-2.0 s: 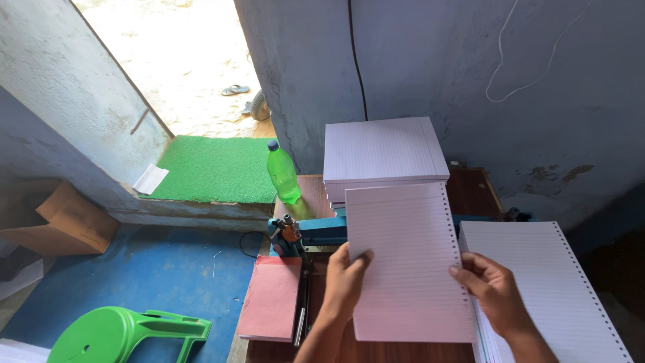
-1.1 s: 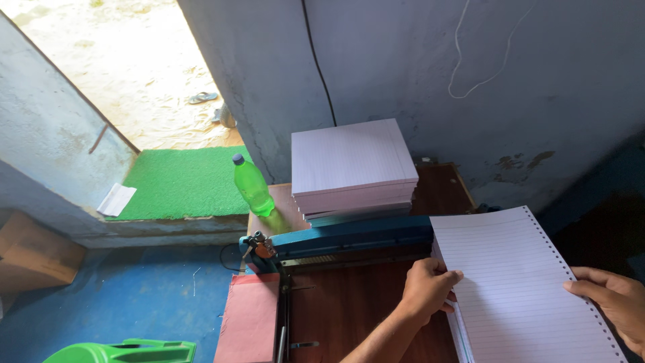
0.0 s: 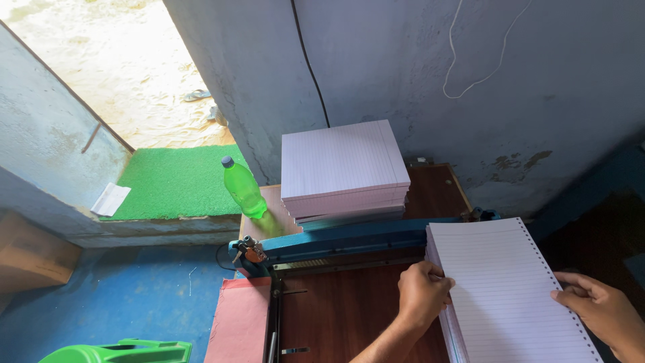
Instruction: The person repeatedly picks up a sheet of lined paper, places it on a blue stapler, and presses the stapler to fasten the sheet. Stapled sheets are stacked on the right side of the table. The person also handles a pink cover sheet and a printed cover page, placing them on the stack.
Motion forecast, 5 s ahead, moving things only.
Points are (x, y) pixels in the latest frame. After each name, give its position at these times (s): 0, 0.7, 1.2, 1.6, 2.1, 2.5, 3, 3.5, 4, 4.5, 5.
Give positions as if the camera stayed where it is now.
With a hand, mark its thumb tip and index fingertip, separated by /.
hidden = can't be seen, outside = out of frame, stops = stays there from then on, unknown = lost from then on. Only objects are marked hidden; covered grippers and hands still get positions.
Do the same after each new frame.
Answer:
bunch of punched lined sheets: (501, 294) (514, 284) (476, 254) stops
bunch of lined sheets: (343, 158) (343, 158) (343, 158) (343, 158) (343, 158) (343, 158) (343, 158) (344, 140) (346, 156) (345, 160) (350, 202)
left hand: (448, 282)/(445, 280) (495, 275)/(485, 283) (435, 233)/(414, 224) (356, 224)/(347, 221) (312, 232)/(307, 228) (307, 231)/(303, 228) (306, 233)/(302, 230) (262, 174)/(253, 160) (261, 185)/(262, 177) (243, 188)/(244, 183) (215, 206)/(214, 201)
right hand: (552, 294)/(560, 284) (568, 274)/(579, 276) (502, 199)/(516, 190) (352, 172)/(354, 160) (323, 168)/(325, 163) (321, 166)/(324, 163) (323, 163)/(327, 161) (315, 154)/(320, 154) (308, 186)/(309, 183) (332, 188)/(328, 178) (332, 210)/(331, 198)

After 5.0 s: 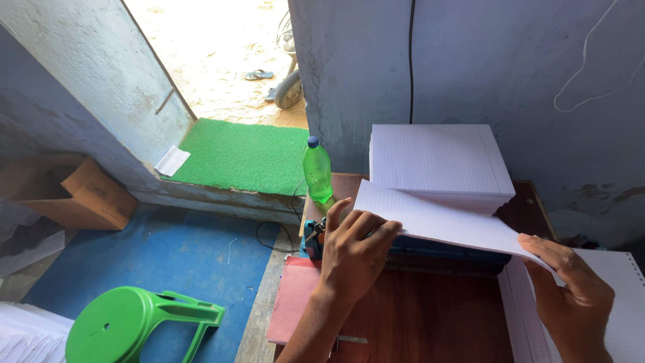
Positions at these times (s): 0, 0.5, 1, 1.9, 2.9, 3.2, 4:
bunch of lined sheets: (443, 222) (441, 278) (424, 300) (422, 294) (427, 284) (413, 303) (403, 301)
left hand: (394, 231)/(399, 227) (390, 273)/(388, 269) (377, 297)/(367, 262) (358, 290)/(364, 284) (353, 277)/(358, 272) (349, 303)/(353, 298) (350, 339)/(346, 306)
right hand: (526, 257)/(529, 242) (494, 299)/(492, 287) (482, 312)/(479, 300) (492, 312)/(475, 303) (498, 297)/(490, 291) (486, 327)/(483, 319) (458, 332)/(458, 328)

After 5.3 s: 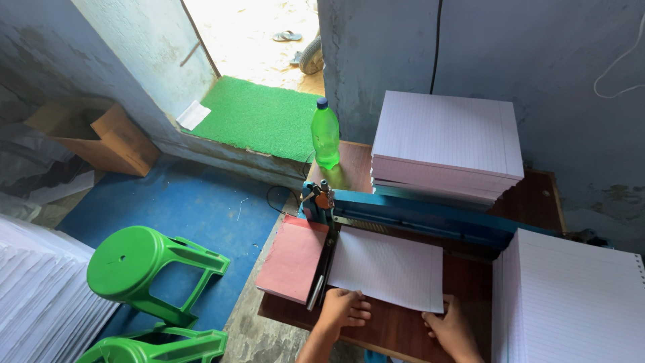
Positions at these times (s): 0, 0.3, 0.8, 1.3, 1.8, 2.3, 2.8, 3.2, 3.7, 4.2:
bunch of lined sheets: (388, 268) (390, 269) (378, 269) (368, 268) (365, 264) (362, 265) (367, 266) (379, 269) (392, 277) (408, 264)
left hand: (360, 289)/(365, 296) (362, 289)/(368, 298) (351, 291)/(358, 298) (344, 291)/(351, 297) (340, 286)/(347, 294) (337, 288)/(345, 295) (342, 289)/(349, 296) (354, 296)/(358, 301) (373, 311)/(387, 292) (375, 266)/(387, 257)
right hand: (424, 310)/(439, 299) (425, 312)/(440, 300) (413, 308)/(428, 298) (406, 307)/(421, 295) (404, 301)/(419, 291) (400, 303)/(414, 292) (402, 303)/(421, 293) (430, 302)/(430, 303) (443, 319)/(443, 319) (460, 288)/(459, 285)

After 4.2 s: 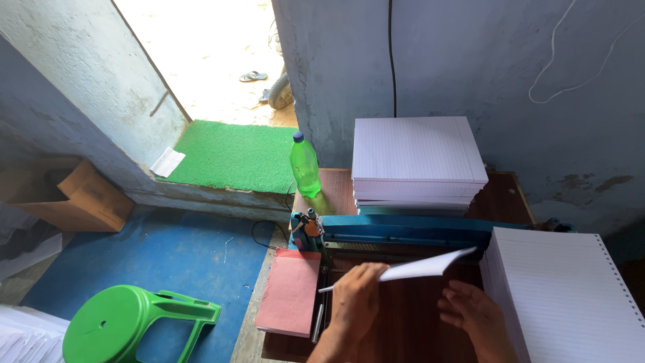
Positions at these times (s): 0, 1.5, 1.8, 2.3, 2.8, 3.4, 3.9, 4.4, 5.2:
bunch of lined sheets: (403, 270) (586, 299) (584, 302) (576, 299) (573, 296) (559, 284) stops
left hand: (374, 279)/(383, 269) (563, 283)/(545, 279) (554, 272)/(541, 280) (547, 273)/(531, 282) (549, 270)/(523, 277) (579, 267)/(517, 253) (539, 250)/(494, 242) (478, 228)/(465, 228) (400, 230)/(402, 234)
right hand: (453, 287)/(451, 285) outside (643, 308)/outside (639, 309)/outside (631, 299)/outside (625, 280)/(638, 300) (626, 240)/outside (479, 175)/(478, 160) (437, 164)/(435, 162)

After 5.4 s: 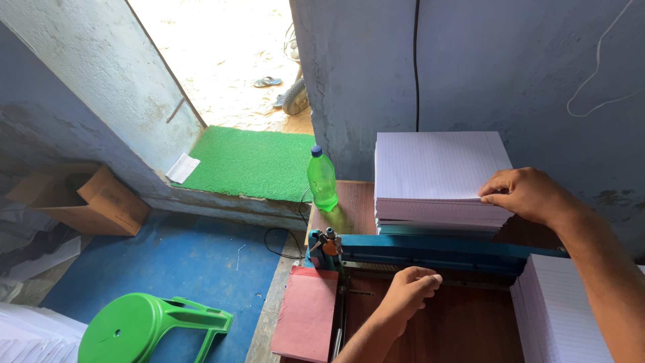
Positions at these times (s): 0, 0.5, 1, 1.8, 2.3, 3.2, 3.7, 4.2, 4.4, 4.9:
bunch of lined sheets: (443, 165) (445, 163) (442, 174) (446, 181) (472, 247) (428, 303) (432, 302) (433, 301) (433, 302) (432, 296)
left hand: (437, 277)/(436, 277) (443, 275)/(440, 274) (399, 231)/(375, 205) (374, 224)/(377, 213) (360, 244)/(360, 235) (362, 296)/(364, 290) (364, 296)/(367, 282) (359, 288)/(363, 286) (357, 293)/(364, 287) (361, 299)/(363, 290)
right hand: (483, 200)/(482, 197) (485, 198)/(491, 196) (487, 218)/(492, 220) (521, 242)/(518, 229) (570, 288)/(574, 282) (489, 325)/(485, 315) (497, 322)/(487, 309) (506, 319)/(502, 309) (520, 320)/(501, 309) (506, 319)/(501, 310)

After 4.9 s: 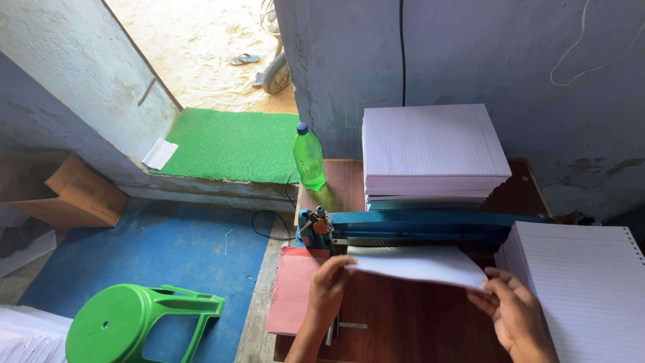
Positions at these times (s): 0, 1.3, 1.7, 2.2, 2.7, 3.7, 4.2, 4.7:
bunch of lined sheets: (418, 265) (398, 283) (398, 281) (406, 281) (410, 285) (405, 293) stops
left hand: (352, 271)/(354, 263) (370, 329)/(363, 312) (387, 319)/(391, 325) (390, 313)/(397, 318) (390, 315)/(397, 321) (386, 323)/(394, 328) stops
right hand: (488, 282)/(483, 274) (457, 308)/(458, 302) (457, 307)/(455, 303) (456, 316)/(462, 298) (459, 326)/(463, 301) (451, 333)/(456, 307) stops

